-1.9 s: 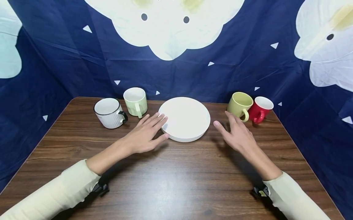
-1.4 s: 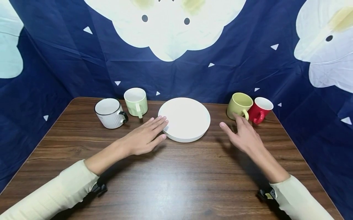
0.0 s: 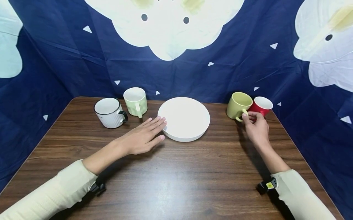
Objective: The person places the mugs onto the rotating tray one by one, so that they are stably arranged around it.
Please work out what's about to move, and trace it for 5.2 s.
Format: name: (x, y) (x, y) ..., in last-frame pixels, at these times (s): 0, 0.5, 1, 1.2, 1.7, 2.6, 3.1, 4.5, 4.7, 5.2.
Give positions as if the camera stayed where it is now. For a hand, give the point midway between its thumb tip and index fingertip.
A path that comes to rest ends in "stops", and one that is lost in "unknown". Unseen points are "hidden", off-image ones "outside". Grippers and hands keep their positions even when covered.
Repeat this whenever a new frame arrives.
yellow-green mug: (239, 106) (239, 106) (239, 106) (239, 106) (239, 106) (237, 106) (233, 106) (217, 103) (214, 103) (208, 103)
right hand: (242, 113) (239, 114) (234, 114) (233, 114) (237, 114) (241, 115) (239, 115) (219, 113) (216, 114) (210, 113)

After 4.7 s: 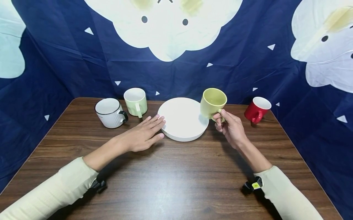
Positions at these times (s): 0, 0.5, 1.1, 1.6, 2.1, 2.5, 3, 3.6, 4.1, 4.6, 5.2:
yellow-green mug: (213, 103) (206, 103) (199, 107) (193, 111) (191, 113) (191, 113) stops
right hand: (215, 114) (209, 113) (202, 117) (198, 119) (193, 120) (193, 120) (197, 123) (197, 122) (199, 121) (200, 124) (201, 122)

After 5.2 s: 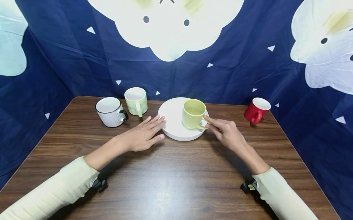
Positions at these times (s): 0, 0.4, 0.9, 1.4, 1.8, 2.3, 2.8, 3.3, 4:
yellow-green mug: (194, 114) (193, 115) (192, 115) (192, 116) (191, 116) (190, 116) (186, 121) stops

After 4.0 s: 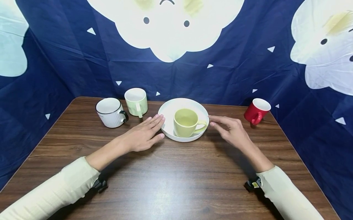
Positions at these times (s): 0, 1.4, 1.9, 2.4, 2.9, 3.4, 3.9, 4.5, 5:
right hand: (206, 122) (247, 112) (252, 115) (253, 115) (253, 115) (255, 116) (253, 117) (252, 118) (257, 117)

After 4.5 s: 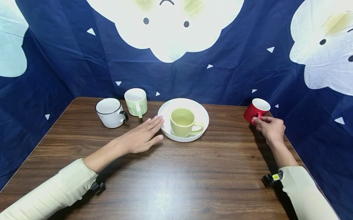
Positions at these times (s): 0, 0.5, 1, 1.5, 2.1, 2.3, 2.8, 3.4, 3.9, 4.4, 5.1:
red mug with white interior: (256, 111) (257, 111) (252, 111) (247, 111) (244, 112) (243, 112) (239, 114) (236, 114) (232, 114) (227, 113) (221, 112)
right hand: (252, 118) (256, 117) (257, 117) (255, 116) (252, 117) (250, 118) (248, 119) (246, 119) (242, 118) (237, 118) (231, 115)

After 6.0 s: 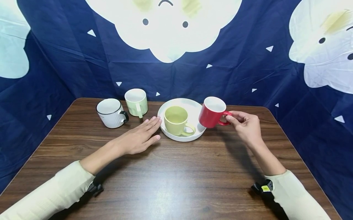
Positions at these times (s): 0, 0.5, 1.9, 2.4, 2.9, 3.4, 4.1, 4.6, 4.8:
red mug with white interior: (212, 112) (210, 113) (204, 115) (202, 117) (199, 117) (197, 117) stops
right hand: (222, 115) (220, 116) (214, 118) (212, 118) (209, 118) (207, 119) stops

